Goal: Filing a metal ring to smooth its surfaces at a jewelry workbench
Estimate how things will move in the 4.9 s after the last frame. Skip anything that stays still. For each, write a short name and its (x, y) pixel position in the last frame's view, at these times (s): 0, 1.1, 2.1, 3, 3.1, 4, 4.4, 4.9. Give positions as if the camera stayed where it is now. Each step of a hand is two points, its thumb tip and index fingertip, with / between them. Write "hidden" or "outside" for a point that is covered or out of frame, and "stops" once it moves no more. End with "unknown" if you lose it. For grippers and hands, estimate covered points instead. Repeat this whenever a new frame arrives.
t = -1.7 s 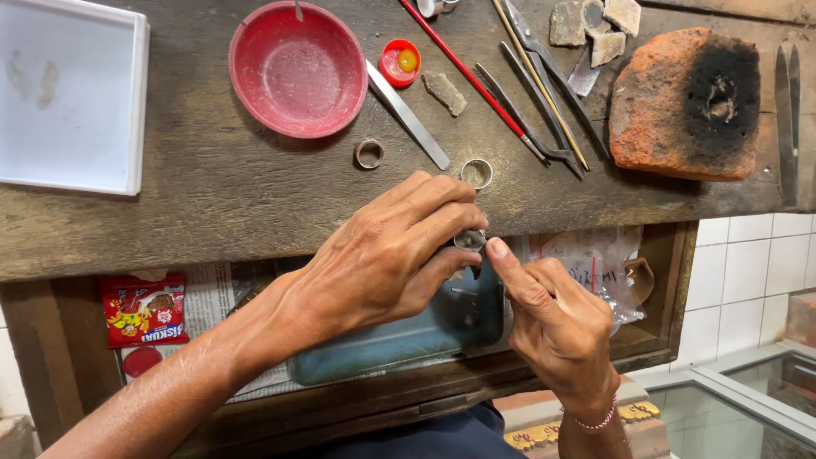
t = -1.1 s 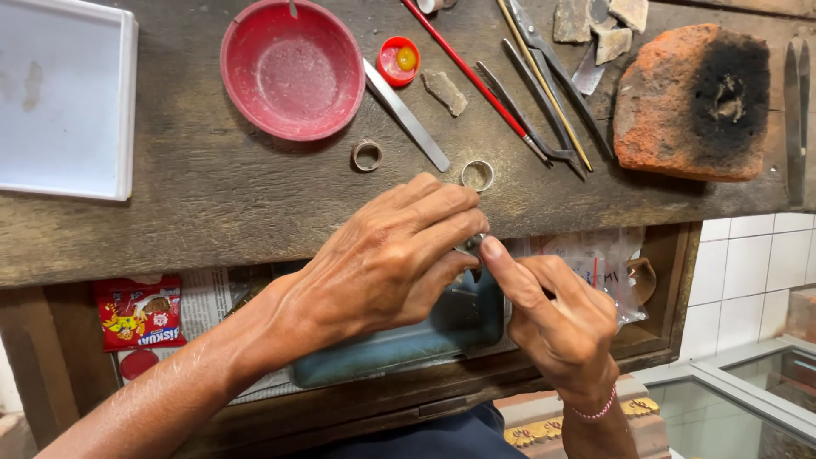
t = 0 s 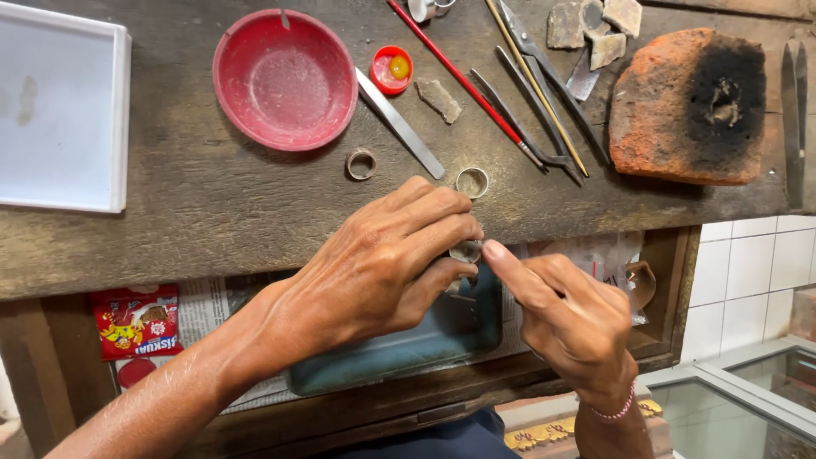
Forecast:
slim metal hand file: (481, 247) (493, 259) (503, 268) (484, 255) stops
right hand: (537, 266)/(496, 248) (562, 285)/(522, 270) (549, 301)/(530, 285) (515, 267)/(486, 248) (524, 278)/(500, 259) (527, 272)/(499, 254) (520, 273)/(499, 252) (524, 277)/(500, 259)

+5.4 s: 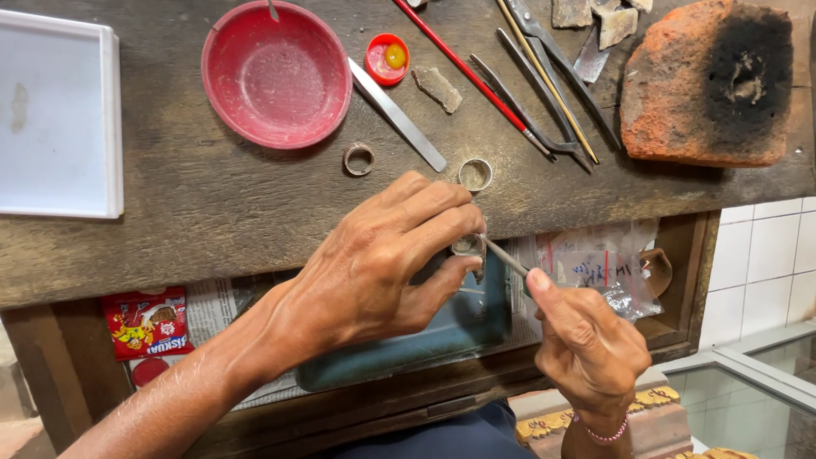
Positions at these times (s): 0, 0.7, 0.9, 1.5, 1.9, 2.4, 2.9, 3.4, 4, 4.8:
slim metal hand file: (507, 260) (496, 259) (484, 255) (481, 249) (487, 257) (486, 255) (484, 252) (484, 246) (528, 217) (508, 262)
left hand: (481, 254)/(477, 233) (482, 252)/(479, 230) (480, 245)/(474, 240) (474, 243)/(465, 244) (476, 247)/(467, 241) (480, 244)/(469, 241) (481, 246)/(473, 236) (481, 253)/(474, 234) (487, 264)/(478, 232) (480, 253)/(482, 232)
right hand: (559, 289)/(537, 280) (561, 289)/(524, 278) (535, 281)/(504, 262) (526, 271)/(497, 255) (537, 282)/(509, 265) (524, 278)/(506, 262) (524, 272)/(504, 257) (534, 269)/(505, 253) (564, 256)/(555, 236) (546, 295)/(539, 280)

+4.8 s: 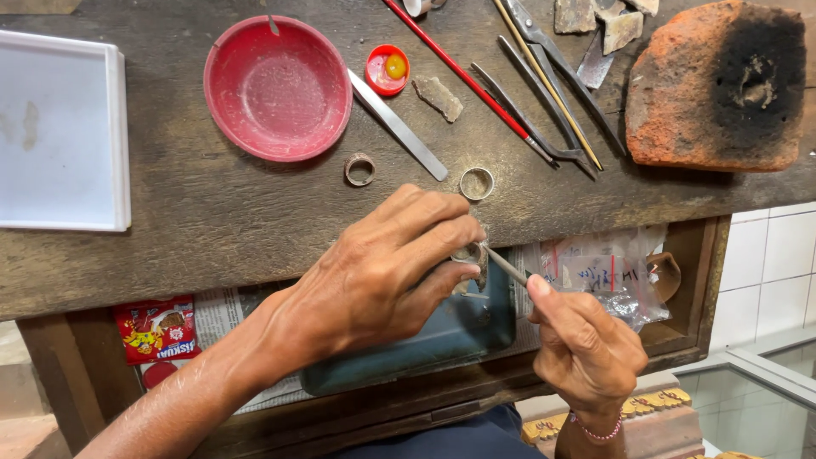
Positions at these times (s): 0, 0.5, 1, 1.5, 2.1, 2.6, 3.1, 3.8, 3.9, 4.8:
slim metal hand file: (509, 268) (486, 268) (498, 267) (477, 260) (492, 268) (501, 268) (477, 248) (480, 251) (491, 262) (490, 265)
right hand: (548, 301)/(540, 287) (541, 292)/(507, 279) (553, 304)/(528, 289) (525, 286)/(492, 267) (561, 296)/(520, 285) (555, 302)/(529, 291) (529, 278)/(491, 258) (540, 277)/(494, 259) (553, 290)/(517, 278) (558, 289)/(518, 276)

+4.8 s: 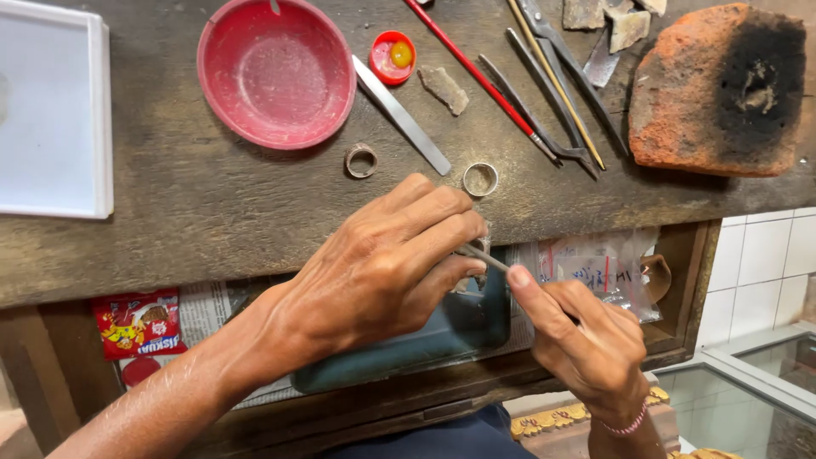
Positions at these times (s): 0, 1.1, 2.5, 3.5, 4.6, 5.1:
wide silver patterned ring: (472, 247) (472, 248) (474, 250) (483, 272) (472, 311) (469, 310)
slim metal hand file: (491, 261) (499, 266) (485, 238) (585, 290) (505, 304) (493, 300)
left hand: (487, 253)/(476, 241) (486, 257)/(476, 241) (488, 257)/(474, 250) (500, 297)/(493, 256) (470, 348)/(474, 297) (467, 341)/(471, 289)
right hand: (558, 287)/(519, 273) (559, 295)/(528, 286) (527, 263)/(498, 245) (595, 312)/(598, 276) (495, 314)/(499, 294) (489, 308)/(489, 292)

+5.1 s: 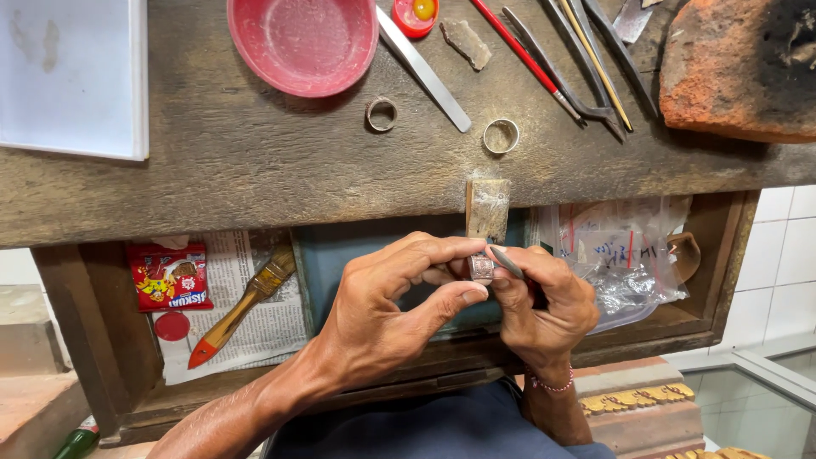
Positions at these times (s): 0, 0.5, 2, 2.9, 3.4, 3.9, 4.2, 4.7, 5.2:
slim metal hand file: (506, 263) (511, 267) (518, 277) (500, 279) (506, 272) (514, 270) stops
left hand: (478, 294)/(482, 242) (469, 283)/(472, 240) (456, 279)/(467, 249) (452, 273)/(471, 244) (451, 275)/(468, 243) (453, 278)/(466, 246) (453, 279)/(466, 247) (469, 291)/(464, 265) (475, 302)/(465, 244)
right hand: (502, 270)/(502, 255) (498, 272)/(509, 261) (492, 281)/(503, 272) (486, 289)/(497, 276) (490, 275)/(505, 266) (494, 273)/(506, 263) (495, 273)/(507, 261) (502, 275)/(507, 264) (502, 274)/(501, 264)

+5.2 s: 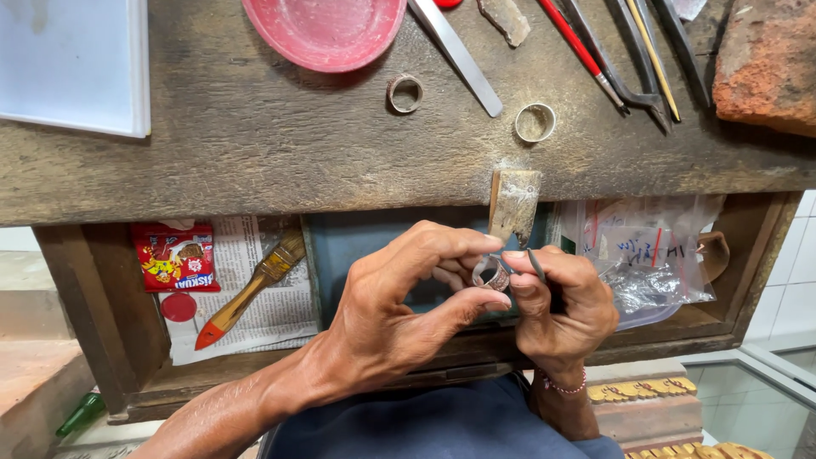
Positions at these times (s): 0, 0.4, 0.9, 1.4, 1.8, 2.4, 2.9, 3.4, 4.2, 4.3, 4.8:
wide silver patterned ring: (491, 274) (497, 271) (527, 206) (523, 192) (517, 182) (518, 180) (510, 177) stops
slim metal hand file: (537, 268) (536, 270) (583, 240) (530, 214) (535, 209) (532, 214) (530, 214) (522, 192) (528, 207) (528, 206) (517, 189)
left hand: (498, 306)/(491, 243) (502, 297)/(506, 248) (529, 220)/(549, 185) (528, 211)/(544, 171) (522, 197)/(534, 160) (520, 195)/(526, 172) (505, 190)/(503, 185) (512, 192)/(519, 175) (515, 192)/(504, 176) (518, 197)/(514, 173) (514, 196)/(515, 171)
right hand: (524, 272)/(522, 261) (525, 282)/(531, 266) (588, 273)/(606, 241) (553, 255)/(557, 227) (560, 254)/(564, 227) (573, 262)/(556, 235) (577, 263)/(552, 232) (574, 232)/(543, 208) (600, 251)/(554, 224) (610, 256)/(558, 225) (588, 237)/(542, 205)

